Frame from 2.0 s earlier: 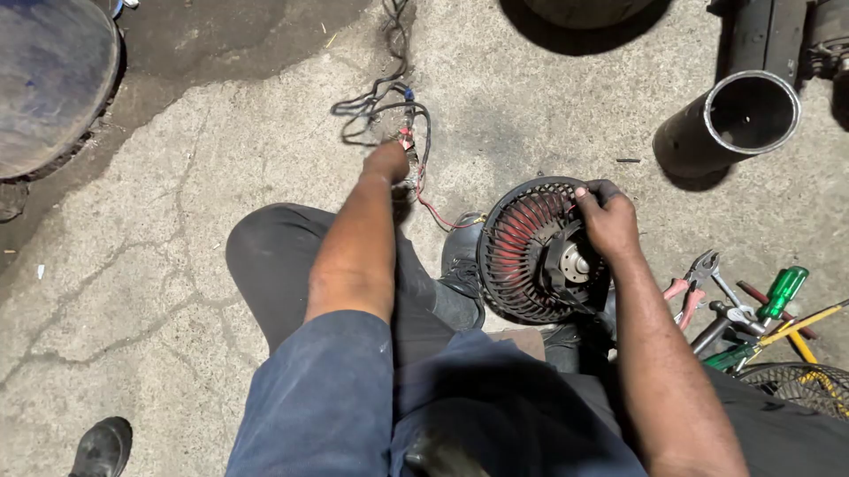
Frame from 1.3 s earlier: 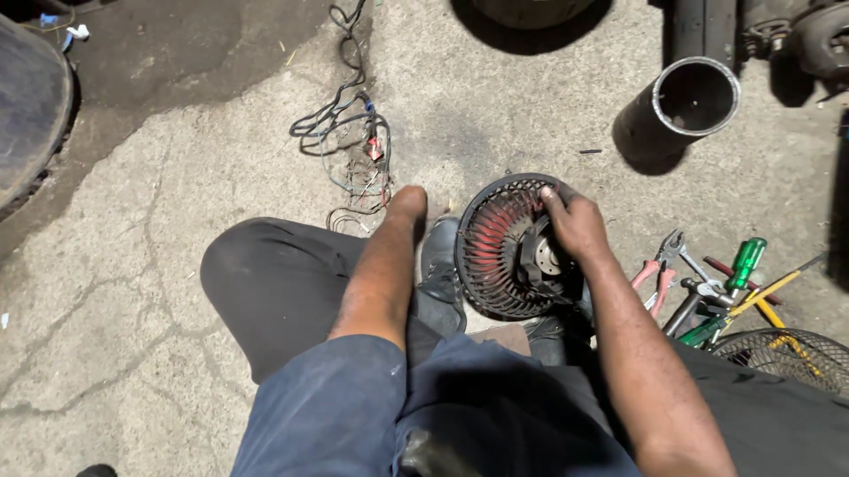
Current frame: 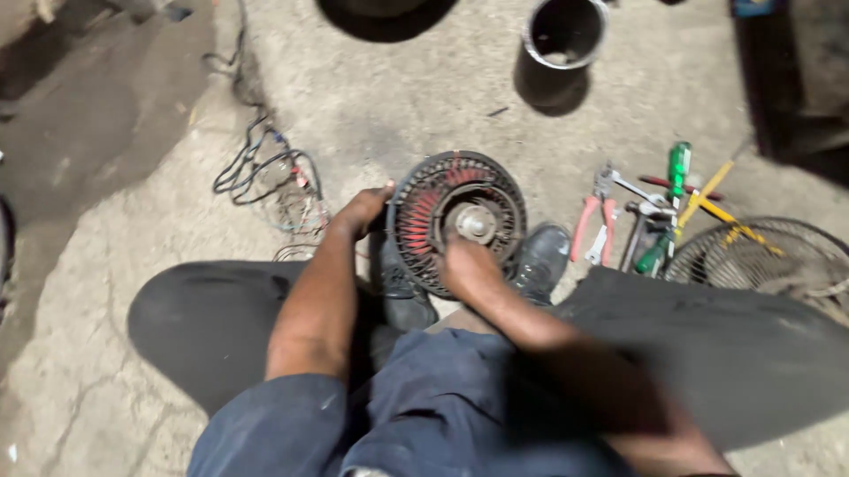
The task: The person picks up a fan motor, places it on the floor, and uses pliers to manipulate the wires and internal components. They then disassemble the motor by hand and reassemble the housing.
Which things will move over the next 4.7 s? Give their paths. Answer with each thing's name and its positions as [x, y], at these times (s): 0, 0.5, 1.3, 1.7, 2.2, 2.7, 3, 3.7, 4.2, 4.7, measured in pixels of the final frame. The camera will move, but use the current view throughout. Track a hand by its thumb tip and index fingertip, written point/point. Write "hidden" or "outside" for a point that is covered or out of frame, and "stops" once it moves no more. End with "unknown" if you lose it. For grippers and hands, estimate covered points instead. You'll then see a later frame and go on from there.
small black fan with red blades and motor: [458, 223] [463, 217] [478, 234] [480, 233] [477, 203] [481, 187] [483, 180] [474, 212] [474, 224] [469, 222]
large wire fan grille with bracket: [767, 265] [767, 265] [767, 265] outside outside [814, 306] stops
silver open-end wrench: [637, 191] [637, 191] [637, 191] [637, 191] [637, 191] [637, 191] [637, 191] [633, 179] [633, 134] [519, 147]
left hand: [397, 190]/[401, 199] [403, 178]/[398, 195] [488, 205]/[472, 180] [485, 210]/[471, 193] [481, 198]/[469, 186] [480, 187]/[470, 178] [479, 187]/[472, 180] [465, 188]/[456, 187] [478, 187]/[468, 192] [475, 184]/[462, 188]
right hand: [440, 258]/[456, 230] [447, 247]/[447, 227] [728, 192]/[749, 154] [814, 298]/[844, 288] [825, 357]/outside [707, 279]/[704, 266] [619, 242]/[623, 229] [637, 188]/[641, 183] [639, 129]/[648, 115] [515, 155]/[521, 145]

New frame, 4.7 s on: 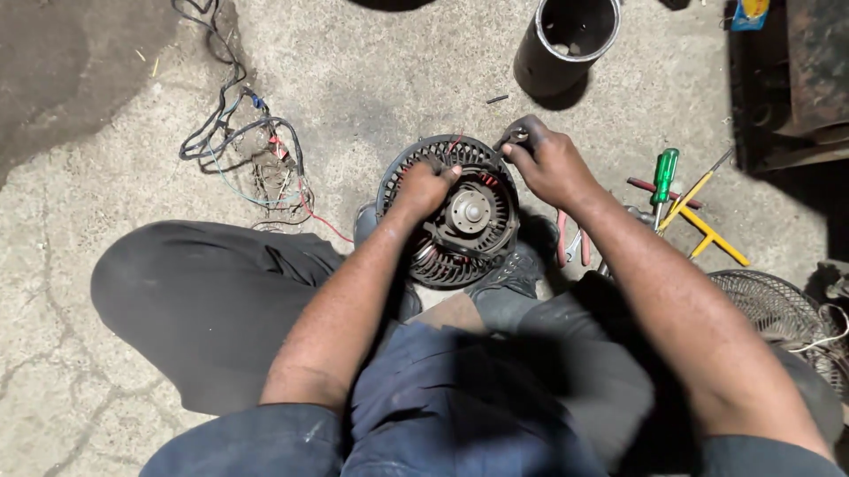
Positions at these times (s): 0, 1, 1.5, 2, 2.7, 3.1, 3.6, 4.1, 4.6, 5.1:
small black fan with red blades and motor: [450, 211] [458, 212] [475, 220] [478, 223] [485, 224] [490, 225] [484, 226] [477, 221] [490, 227] [486, 230]
silver open-end wrench: [512, 138] [538, 155] [470, 153] [481, 168] [508, 179] [523, 184] [519, 172] [515, 161] [511, 175] [530, 190]
left hand: [459, 170]/[445, 173] [466, 167]/[448, 147] [468, 156]/[462, 146] [474, 175]/[468, 168] [490, 182]/[494, 162] [507, 185]/[505, 167] [519, 195]/[520, 187] [497, 152]/[489, 142] [489, 168]/[486, 162] [498, 180]/[496, 171]
right hand: [506, 147]/[514, 136] [561, 158]/[564, 155] [502, 195]/[511, 171] [503, 194]/[506, 178] [505, 193]/[507, 177] [505, 196]/[505, 181] [474, 198]/[475, 188] [487, 187]/[497, 188] [497, 187]/[513, 204] [492, 193]/[513, 210]

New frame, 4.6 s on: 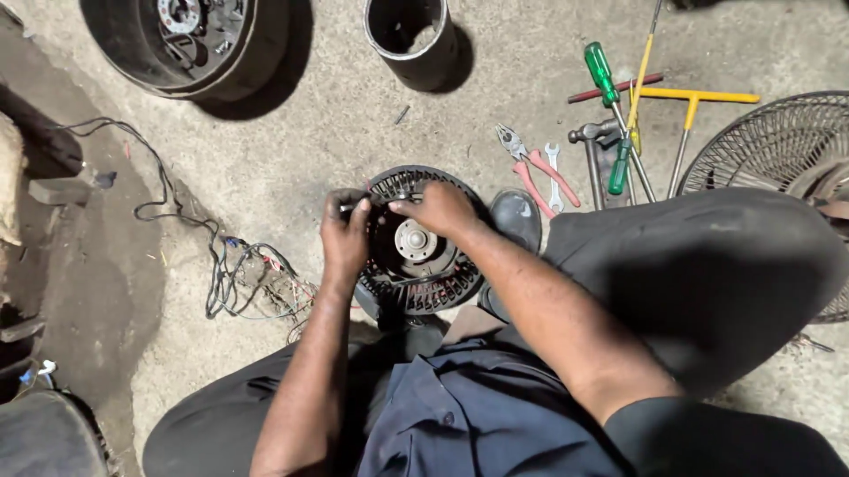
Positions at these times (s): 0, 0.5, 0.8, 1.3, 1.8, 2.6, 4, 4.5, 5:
small black fan with red blades and motor: [417, 240] [418, 243] [418, 243] [413, 252] [413, 252] [401, 253] [376, 256] [376, 257] [379, 249]
silver open-end wrench: [371, 204] [394, 203] [388, 208] [378, 217] [374, 222] [384, 268] [400, 295] [394, 294] [403, 286]
left hand: [368, 202]/[362, 200] [380, 207]/[373, 201] [428, 202]/[423, 202] [364, 219]/[354, 220] [356, 230]/[362, 219] [383, 263]/[400, 277] [399, 302]/[410, 325] [393, 302]/[411, 319] [408, 290]/[417, 320]
right hand: [390, 209]/[423, 205] [394, 215]/[430, 208] [419, 204]/[427, 199] [391, 220]/[412, 207] [389, 227]/[424, 215] [405, 256]/[425, 245] [385, 304]/[403, 273] [403, 295]/[406, 265] [399, 292]/[420, 267]

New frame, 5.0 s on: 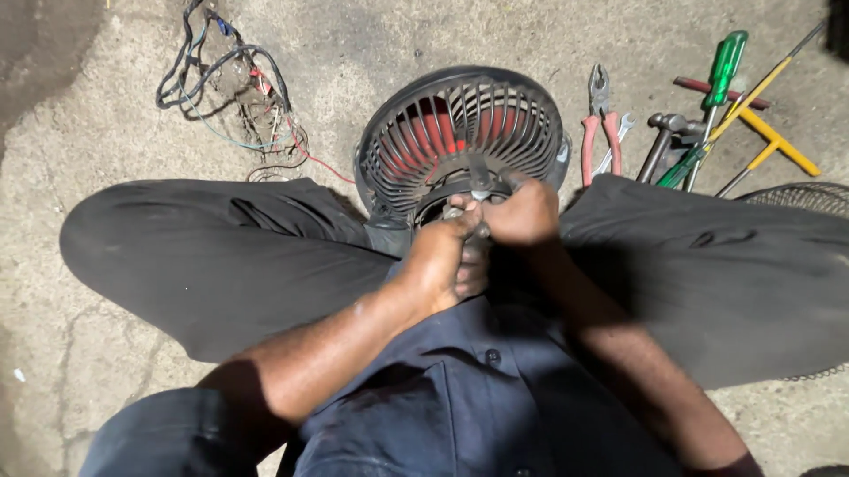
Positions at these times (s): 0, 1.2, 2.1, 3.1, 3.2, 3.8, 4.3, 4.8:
small black fan with red blades and motor: [460, 148] [448, 158] [455, 146] [457, 163] [453, 165] [461, 151] [466, 158] [467, 166]
silver open-end wrench: [476, 201] [477, 180] [449, 180] [463, 79] [446, 71] hidden hidden hidden
left hand: [476, 208]/[473, 242] [478, 182]/[484, 201] [433, 200]/[431, 176] [458, 108]/[435, 95] [455, 97]/[429, 92] [437, 109]/[430, 93] [434, 166]/[435, 157] [486, 166]/[484, 161]
right hand: [457, 203]/[485, 192] [475, 170]/[488, 160] [494, 158]/[501, 126] [544, 118]/[499, 123] [532, 126]/[501, 136] [535, 99]/[513, 99] [526, 118]/[501, 113] [530, 132]/[503, 128]

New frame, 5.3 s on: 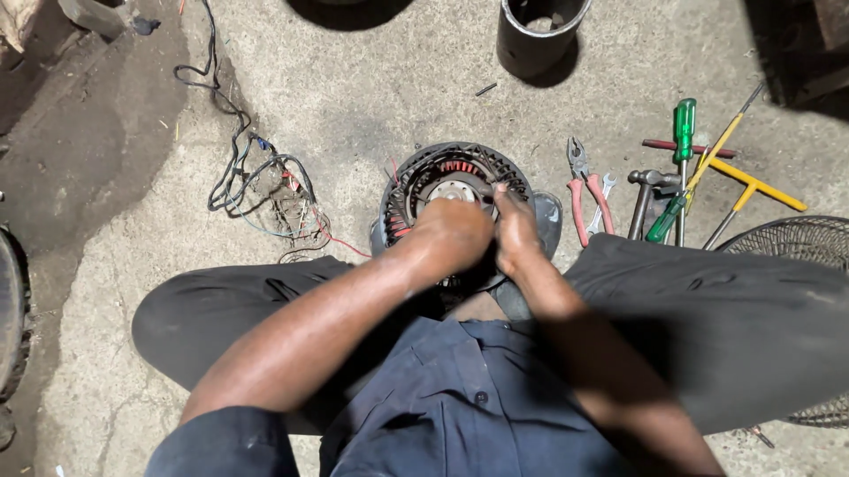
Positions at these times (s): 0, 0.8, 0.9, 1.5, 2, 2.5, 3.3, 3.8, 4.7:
small black fan with red blades and motor: [455, 215] [454, 214] [456, 213] [450, 217] [432, 208] [457, 193] [465, 217] [457, 203] [457, 199]
left hand: [474, 240]/[469, 241] [444, 227]/[444, 221] [451, 229]/[448, 225] [485, 218]/[483, 216] [488, 198]/[485, 193] [496, 220]/[491, 208] [439, 249]/[438, 246] [472, 224]/[466, 228] [449, 212]/[449, 213]
right hand: [504, 186]/[486, 187] [497, 187]/[480, 193] [500, 185]/[482, 193] [504, 196]/[479, 188] [475, 207]/[471, 197] [500, 215]/[498, 198] [474, 253]/[484, 229] [479, 243]/[475, 222] [452, 258]/[437, 229]

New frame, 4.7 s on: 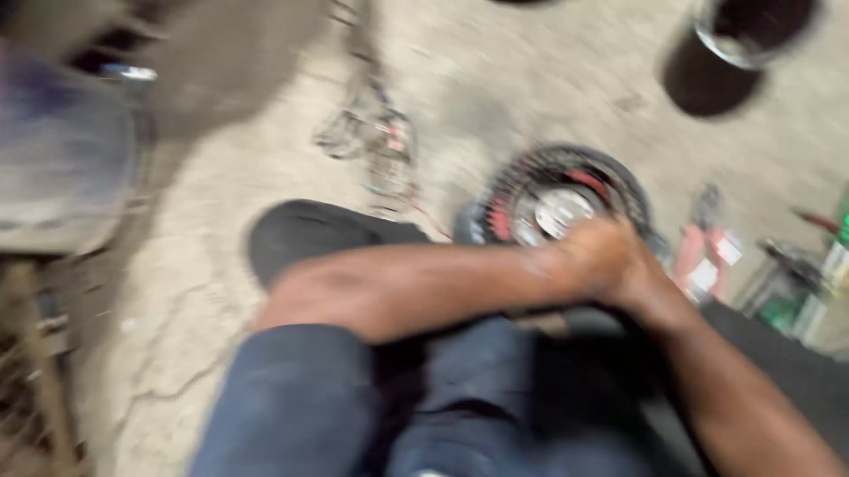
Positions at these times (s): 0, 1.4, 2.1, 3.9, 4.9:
small black fan with red blades and motor: [562, 215] [561, 222] [598, 236] [603, 224] [603, 224]
left hand: [573, 226]/[572, 227] [615, 273]/[612, 267] [599, 278]/[594, 279] unknown
right hand: [559, 273]/[555, 238] [579, 282]/[574, 267] [595, 301]/[605, 246] outside unknown

